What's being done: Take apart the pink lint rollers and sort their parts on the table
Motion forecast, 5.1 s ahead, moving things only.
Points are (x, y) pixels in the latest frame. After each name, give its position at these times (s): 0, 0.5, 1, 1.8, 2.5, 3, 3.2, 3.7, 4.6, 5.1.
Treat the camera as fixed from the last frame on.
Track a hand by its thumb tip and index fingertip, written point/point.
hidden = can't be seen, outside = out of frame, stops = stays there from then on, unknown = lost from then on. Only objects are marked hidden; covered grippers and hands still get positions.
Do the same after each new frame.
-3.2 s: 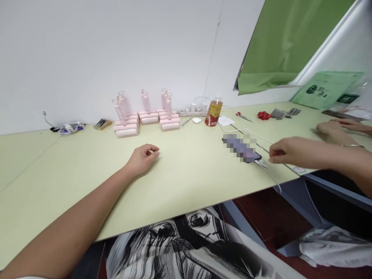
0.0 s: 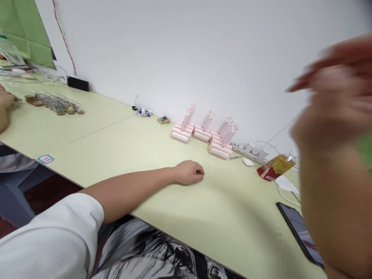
pink lint roller frame: (202, 134) (201, 133) (204, 126) (211, 161) (222, 166) (212, 162) (208, 175) (202, 179) (203, 182) (205, 180)
clear lint roller handle tube: (207, 122) (207, 121) (214, 116) (229, 164) (242, 164) (227, 181) (215, 197) (199, 199) (198, 199) (202, 198)
translucent roller cover: hidden hidden hidden (207, 159) (197, 157) (202, 156) (206, 155) stops
white adhesive roll: hidden hidden hidden (204, 159) (214, 165) (205, 156) (206, 165) (202, 169) (202, 163) (203, 162)
pink heart-shaped handle cap: (211, 114) (212, 115) (224, 110) (255, 169) (268, 165) (250, 201) (226, 223) (200, 223) (198, 221) (205, 220)
left hand: (201, 178)/(202, 178) (203, 180)/(203, 181) (203, 172)/(203, 171) (207, 160)/(203, 159) (189, 159)/(192, 150) (206, 164)/(204, 152) (204, 173)/(208, 163) (200, 174)/(202, 168) (198, 170)/(199, 159) (200, 163)/(190, 151)

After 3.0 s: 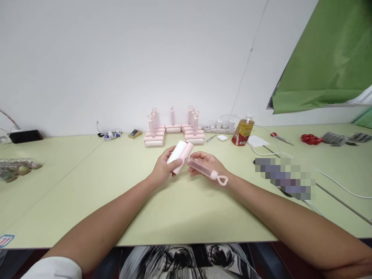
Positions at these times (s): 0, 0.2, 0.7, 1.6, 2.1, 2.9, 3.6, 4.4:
pink lint roller frame: (184, 157) (185, 170) (183, 176) (183, 179) (183, 177) (181, 180) stops
clear lint roller handle tube: (201, 168) (197, 188) (185, 197) stops
white adhesive roll: (177, 153) (182, 161) (182, 166) (179, 160) (180, 159) (181, 161) (179, 159) (217, 145)
pink round end cap: hidden hidden hidden hidden hidden (195, 161) (202, 159) (205, 160)
pink heart-shaped handle cap: (220, 179) (209, 209) (189, 220) (185, 221) (188, 217) (188, 221) stops
left hand: (182, 160)/(179, 148) (184, 169)/(186, 157) (182, 172)/(184, 164) (180, 167)/(179, 156) (179, 160)/(167, 153) (179, 162)/(166, 154) (178, 156)/(164, 152) (179, 159)/(176, 158)
right hand: (194, 159)/(192, 156) (197, 155)/(197, 153) (189, 169)/(195, 163) (188, 167)/(193, 161) (191, 161)/(187, 159) (193, 162)/(189, 159) (201, 161)/(195, 152) (214, 140)/(218, 138)

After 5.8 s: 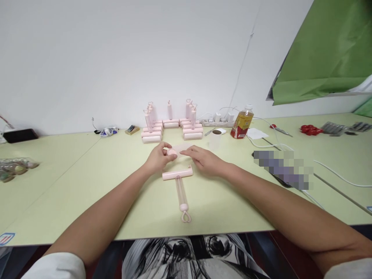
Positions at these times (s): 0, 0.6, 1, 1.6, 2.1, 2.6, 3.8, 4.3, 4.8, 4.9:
pink lint roller frame: (177, 174) (177, 174) (177, 174) (177, 174) (177, 174) (177, 174) (177, 174) (179, 162) (187, 174) (185, 174)
translucent roller cover: (180, 149) (181, 150) (180, 150) (182, 149) (196, 145) stops
pink round end cap: hidden hidden hidden hidden (192, 156) (199, 157) (200, 157) hidden hidden hidden
pink round end cap: (171, 153) (168, 169) (172, 168) (176, 167) (184, 162) (192, 158) (192, 158) hidden hidden hidden
left hand: (177, 156)/(172, 150) (169, 152)/(171, 150) (173, 168)/(166, 171) (175, 154)/(175, 146) (187, 149)/(188, 142) (187, 150)/(189, 143) (190, 151)/(188, 150) (185, 159)/(176, 162) (191, 172)/(193, 172) (191, 174)/(195, 172)
right hand: (195, 158)/(181, 153) (196, 158)/(185, 158) (196, 163)/(182, 160) (189, 168)/(176, 166) (202, 164)/(195, 160) (214, 141)/(211, 136) (204, 155)/(197, 154) (187, 169)/(192, 171) (187, 182)/(182, 180) (186, 184)/(181, 182)

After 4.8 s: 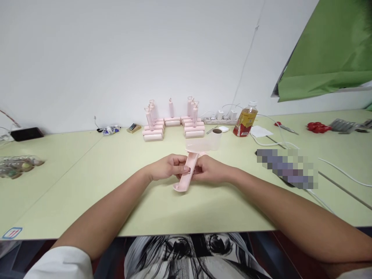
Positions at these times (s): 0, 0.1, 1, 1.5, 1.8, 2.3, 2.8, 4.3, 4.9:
pink lint roller frame: (187, 173) (186, 173) (184, 152) (201, 147) (203, 151) (202, 152) (201, 151) (197, 150) (200, 151)
clear lint roller handle tube: hidden hidden (197, 169) (196, 178) (196, 178) (192, 176) (194, 180) (197, 175) (197, 173)
left hand: (192, 170)/(194, 171) (192, 172)/(196, 171) (184, 154)/(183, 154) (197, 149)/(194, 150) (194, 152)/(196, 150) (195, 152)/(194, 150) (194, 154)/(195, 154) (190, 142)/(189, 141) (193, 154)/(195, 141)
right hand: (188, 181)/(183, 178) (187, 183)/(182, 180) (198, 174)/(198, 171) (199, 183)/(197, 175) (198, 184)/(197, 174) (192, 179)/(189, 169) (195, 184)/(192, 175) (201, 179)/(202, 177) (202, 177)/(201, 175)

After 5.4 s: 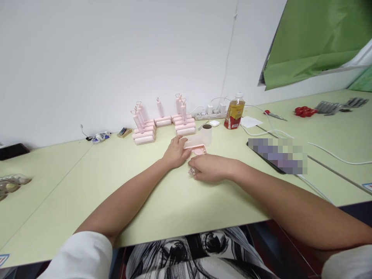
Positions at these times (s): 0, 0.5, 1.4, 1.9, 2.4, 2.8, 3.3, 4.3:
pink lint roller frame: (196, 149) (186, 153) stops
clear lint roller handle tube: (192, 171) (183, 165) (182, 160) (182, 148) (175, 148) (175, 147) (185, 153) (180, 149)
pink heart-shaped handle cap: hidden hidden (188, 160) (193, 145) (191, 144) (195, 140) (193, 141) (210, 151)
left hand: (190, 150)/(187, 140) (185, 167)/(186, 161) (184, 164)/(185, 159) (172, 150)/(172, 144) (168, 147)/(160, 148) (167, 148)/(161, 148) (187, 166)/(183, 158) (185, 162)/(182, 155)
right hand: (197, 175)/(197, 173) (184, 173)/(184, 170) (184, 154)/(183, 156) (190, 139)/(192, 141) (189, 142)/(191, 142) (192, 137)/(193, 136) (190, 141)/(191, 138) (205, 141)/(211, 142)

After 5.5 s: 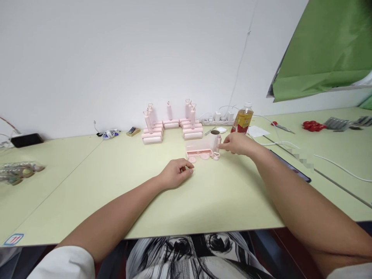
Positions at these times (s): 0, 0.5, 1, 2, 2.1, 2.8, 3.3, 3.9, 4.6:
pink lint roller: (170, 122) (170, 122) (170, 122) (176, 117) (180, 136) (129, 129) (147, 137) (155, 141) (180, 156)
translucent roller cover: hidden hidden hidden hidden (185, 145) (170, 136) (171, 149) (174, 151) hidden
left hand: (192, 171)/(194, 171) (184, 144)/(185, 144) (167, 112)/(170, 98) (152, 86)/(157, 87) (152, 102)/(155, 100) (131, 129)/(129, 130) (149, 138)/(146, 138) (156, 142)/(153, 142) (168, 156)/(168, 156)
right hand: (218, 149)/(226, 151) (218, 165)/(222, 168) (207, 165)/(212, 168) (190, 149)/(192, 138) (184, 145)/(184, 137) (168, 140)/(168, 132) (171, 155)/(167, 140) (177, 153)/(174, 136) (182, 151)/(182, 155)

